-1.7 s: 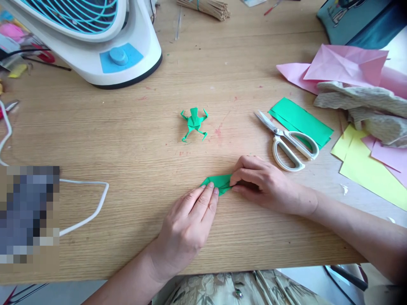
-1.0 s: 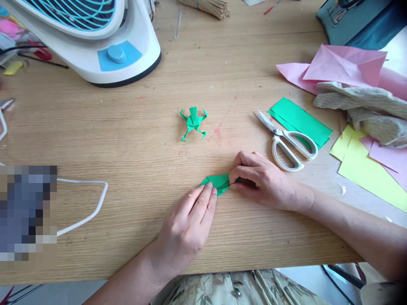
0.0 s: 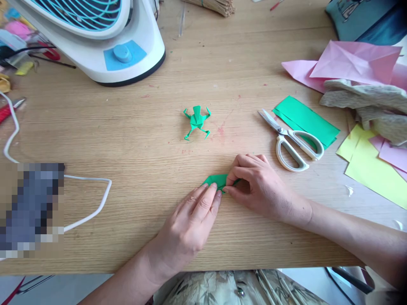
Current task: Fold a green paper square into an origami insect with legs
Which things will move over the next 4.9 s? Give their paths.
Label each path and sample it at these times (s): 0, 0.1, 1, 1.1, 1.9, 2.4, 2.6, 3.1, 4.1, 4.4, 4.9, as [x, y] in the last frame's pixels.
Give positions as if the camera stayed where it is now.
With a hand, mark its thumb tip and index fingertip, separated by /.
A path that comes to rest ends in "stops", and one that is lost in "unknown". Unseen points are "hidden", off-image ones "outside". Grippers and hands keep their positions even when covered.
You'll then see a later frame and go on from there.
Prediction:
left hand: [209, 214]/[220, 195] [211, 214]/[221, 196] [213, 211]/[220, 192] [212, 211]/[220, 192] [212, 208]/[223, 192] [213, 209]/[225, 192] [213, 208]/[226, 192] stops
right hand: [227, 186]/[232, 189] [229, 186]/[231, 187] [231, 186]/[232, 187] [231, 186]/[233, 187] [238, 182]/[237, 184] [238, 183]/[239, 184] [246, 179]/[243, 182] [244, 179]/[242, 182] [254, 174]/[248, 177] [252, 203]/[232, 193] [248, 201]/[232, 190]

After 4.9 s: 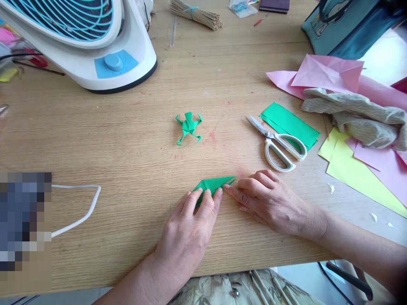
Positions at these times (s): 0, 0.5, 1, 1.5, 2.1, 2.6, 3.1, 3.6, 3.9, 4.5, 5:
left hand: [204, 211]/[219, 193] [203, 210]/[220, 193] [204, 211]/[220, 193] [203, 211]/[219, 192] [206, 214]/[218, 196] [203, 220]/[212, 199] [202, 221]/[211, 198] [203, 220]/[214, 198] [203, 218]/[212, 196] stops
right hand: [241, 203]/[225, 192] [241, 205]/[228, 187] [243, 206]/[230, 184] [245, 201]/[234, 179] [240, 202]/[228, 185] [238, 205]/[225, 186] [239, 207]/[225, 189] [232, 211]/[215, 194] [237, 208]/[223, 187] [239, 206]/[228, 181] [235, 217]/[224, 193]

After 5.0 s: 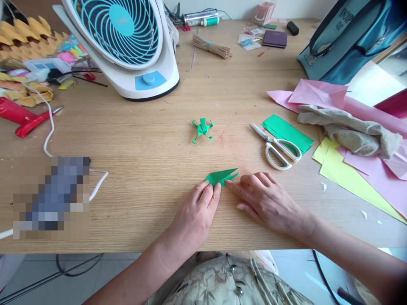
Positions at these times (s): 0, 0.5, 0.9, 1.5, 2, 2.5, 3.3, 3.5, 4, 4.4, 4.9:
partly folded green paper: [219, 177] [214, 180] [212, 181] [208, 183] [209, 182] [209, 181] [209, 183] [209, 183] [212, 182] [215, 182] [216, 174]
left hand: [212, 203]/[220, 186] [211, 203]/[216, 190] [205, 207]/[212, 190] [182, 206]/[192, 192] [210, 209]/[213, 188] [212, 210]/[214, 188] [203, 217]/[197, 193] [215, 219]/[209, 190] [205, 207]/[207, 188] [213, 178]/[216, 174] [217, 170]/[218, 161]
right hand: [238, 204]/[229, 184] [226, 183]/[218, 177] [224, 178]/[218, 179] [220, 186]/[220, 186] [221, 186]/[220, 185] [223, 184]/[219, 186] [223, 183]/[221, 188] [223, 183]/[221, 188] [225, 185]/[222, 190] [226, 184]/[220, 188] [234, 164]/[236, 149]

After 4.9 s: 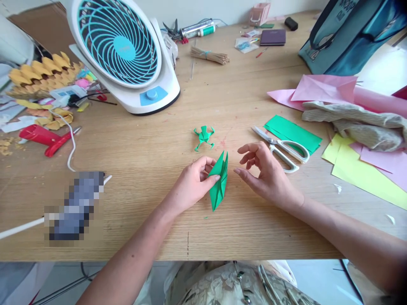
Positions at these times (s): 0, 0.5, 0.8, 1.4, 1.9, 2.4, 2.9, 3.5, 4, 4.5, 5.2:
partly folded green paper: [219, 180] [224, 177] [226, 186] [226, 189] [233, 188] [234, 195] [234, 199] stops
left hand: [220, 177]/[220, 168] [226, 174]/[224, 166] [231, 178]/[222, 181] [228, 175]/[225, 178] [197, 164]/[200, 159] [226, 203]/[232, 204] [224, 207]/[231, 204] [226, 204]/[226, 205] [227, 198]/[229, 203] [224, 197]/[226, 202] [223, 201]/[227, 205]
right hand: [235, 171]/[237, 155] [227, 180]/[228, 178] [229, 187]/[232, 188] [227, 186]/[233, 189] [230, 182]/[233, 184] [234, 189]/[231, 190] [244, 209]/[238, 208] [234, 203]/[235, 208] [242, 206]/[245, 212] [241, 205]/[244, 211] [237, 206]/[233, 202]

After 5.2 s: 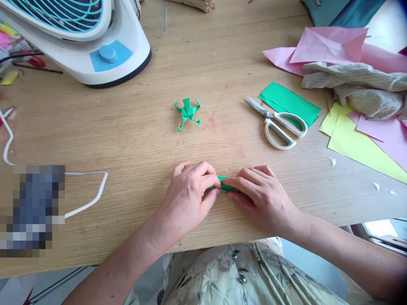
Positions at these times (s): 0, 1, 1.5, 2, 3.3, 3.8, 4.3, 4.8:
partly folded green paper: [226, 184] [227, 185] [226, 184] [225, 184] [216, 182] stops
left hand: [215, 187]/[219, 191] [218, 183]/[214, 186] [218, 185]/[213, 186] [215, 188]/[214, 188] [202, 183]/[201, 186] [197, 179]/[196, 181] [191, 179]/[188, 181] [205, 210]/[217, 194]
right hand: [230, 191]/[226, 187] [231, 190]/[224, 187] [233, 191]/[222, 189] [225, 190]/[226, 191] [223, 186]/[227, 189] [225, 185]/[227, 189] stops

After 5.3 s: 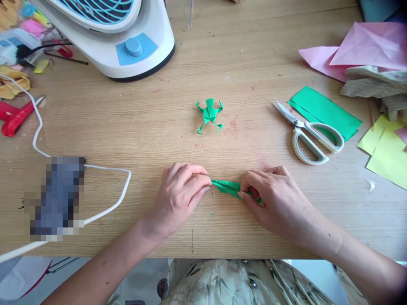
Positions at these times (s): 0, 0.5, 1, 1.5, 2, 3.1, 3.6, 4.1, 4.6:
left hand: [206, 186]/[210, 185] [215, 186]/[213, 189] [218, 190]/[218, 193] [215, 190]/[214, 193] [214, 189]/[214, 193] [215, 190]/[211, 192] [212, 212]/[225, 198] [215, 215]/[223, 192] [214, 217]/[221, 190]

